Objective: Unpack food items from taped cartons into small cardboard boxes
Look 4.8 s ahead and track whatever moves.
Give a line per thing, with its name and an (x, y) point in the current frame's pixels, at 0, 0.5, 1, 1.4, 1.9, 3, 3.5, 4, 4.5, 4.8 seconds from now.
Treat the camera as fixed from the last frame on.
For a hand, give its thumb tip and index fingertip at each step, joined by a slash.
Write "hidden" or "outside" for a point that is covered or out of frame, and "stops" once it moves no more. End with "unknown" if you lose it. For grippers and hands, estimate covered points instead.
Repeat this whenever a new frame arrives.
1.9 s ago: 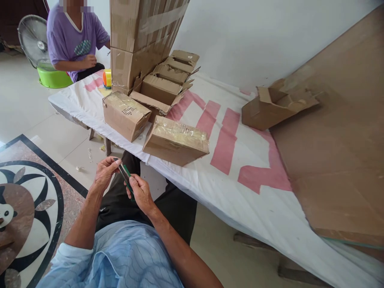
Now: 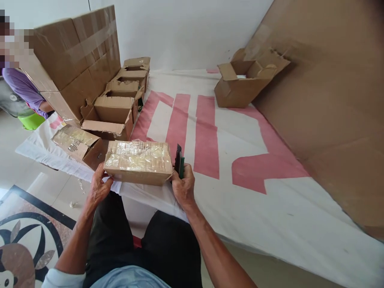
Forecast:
green utility knife: (180, 163) (189, 167) (186, 168) (186, 168) (187, 168) (181, 173) (142, 164) (126, 163) (185, 154) (207, 163)
small taped cardboard box: (139, 162) (146, 165) (146, 165) (146, 165) (145, 164) (136, 175) (133, 179) (132, 180) (134, 174) (139, 175)
left hand: (111, 180)/(115, 166) (113, 165)/(117, 157) (117, 164)/(115, 163) (118, 160)/(112, 163) (115, 161)/(114, 159) (116, 179)/(117, 165) (114, 178)/(118, 166) (115, 177)/(118, 166) (115, 174)/(118, 163) (118, 175)/(120, 162)
right hand: (170, 169)/(174, 169) (177, 173)/(182, 172) (176, 174)/(181, 175) (176, 174)/(181, 175) (175, 173)/(180, 172) (173, 177)/(177, 178) (144, 166)/(143, 167) (132, 161)/(140, 165) (180, 157)/(194, 162) (202, 163)/(203, 167)

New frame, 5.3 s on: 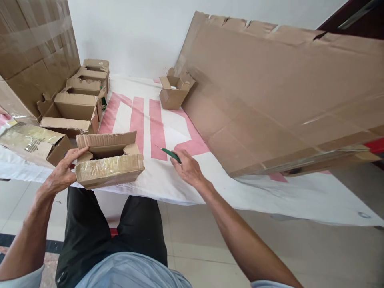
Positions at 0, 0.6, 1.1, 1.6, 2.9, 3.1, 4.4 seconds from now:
green utility knife: (173, 155) (175, 166) stops
small taped cardboard box: (110, 163) (110, 164) (113, 163) (117, 169) (124, 169) (122, 169) (122, 174)
green and white drink carton: hidden (112, 172) (112, 172) (112, 172) (112, 172) (112, 172) (113, 161)
left hand: (89, 169)/(91, 149) (92, 173)/(86, 145) (99, 175)/(93, 145) (105, 190)/(101, 147) (105, 187)/(98, 163) (104, 189)/(94, 164) (103, 184)/(98, 157)
right hand: (172, 158)/(169, 156) (137, 169)/(134, 157) (131, 172)/(133, 165) (127, 180)/(125, 172) (154, 156)/(153, 162) (151, 156)/(150, 162) (127, 165)/(125, 157)

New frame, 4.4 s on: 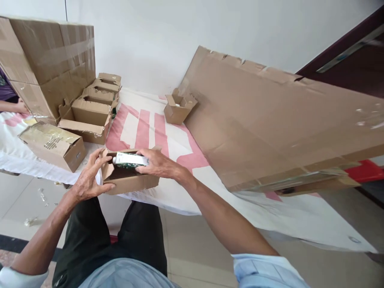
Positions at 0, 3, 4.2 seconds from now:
green and white drink carton: (130, 161) (137, 117) (144, 135)
right hand: (137, 168)/(135, 161) (132, 124)/(126, 116) (133, 146)/(134, 128)

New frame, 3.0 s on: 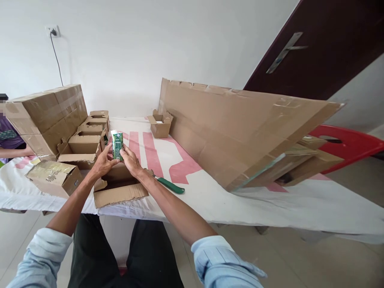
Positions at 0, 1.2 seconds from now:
green and white drink carton: (117, 145) (118, 158)
right hand: (119, 149)/(114, 144) (118, 168)/(119, 153)

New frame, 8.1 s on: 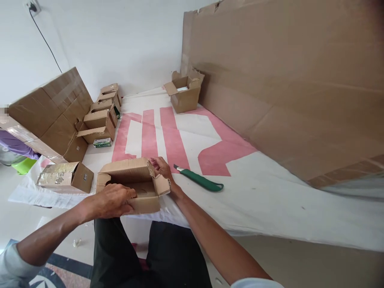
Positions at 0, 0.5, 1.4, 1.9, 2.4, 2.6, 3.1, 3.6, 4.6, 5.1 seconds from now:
small taped cardboard box: (131, 186) (100, 145) (96, 145) (93, 151) stops
small taped cardboard box with printed text: (65, 178) (65, 178) (65, 178) (64, 181) (53, 187) (55, 187) stops
left hand: (128, 209)/(130, 204) (92, 150)/(93, 151) (90, 154)/(91, 151) (80, 177)/(77, 167) (61, 187)/(65, 182) (62, 189)/(61, 181) (61, 193)/(59, 183) (92, 198)/(92, 195) (95, 199)/(97, 203) (63, 193)/(68, 193)
right hand: (148, 165)/(148, 160) (149, 163)/(148, 159) (152, 165)/(152, 162) (153, 168)/(154, 164) (123, 183)/(123, 183) (103, 191)/(103, 189) (101, 189)/(103, 192) (93, 191)/(94, 196) (107, 193)/(104, 197) (106, 196)/(104, 199)

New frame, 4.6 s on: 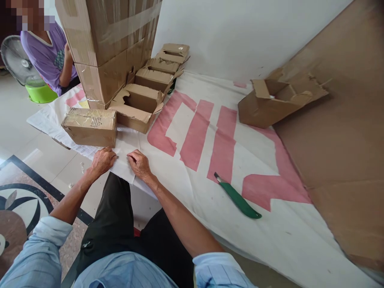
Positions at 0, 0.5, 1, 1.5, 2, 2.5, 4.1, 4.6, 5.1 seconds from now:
small taped cardboard box with printed text: (91, 127) (91, 127) (91, 127) (90, 128) (149, 160) (165, 166) (168, 166) (168, 167) (160, 165)
left hand: (115, 156)/(115, 161) (91, 136)/(95, 138) unknown
right hand: (129, 157)/(125, 159) (129, 159)/(125, 161) (129, 159)/(124, 161) (126, 159)/(123, 154) (159, 180)/(166, 173) (178, 184)/(182, 177) (264, 242)/(274, 226) unknown

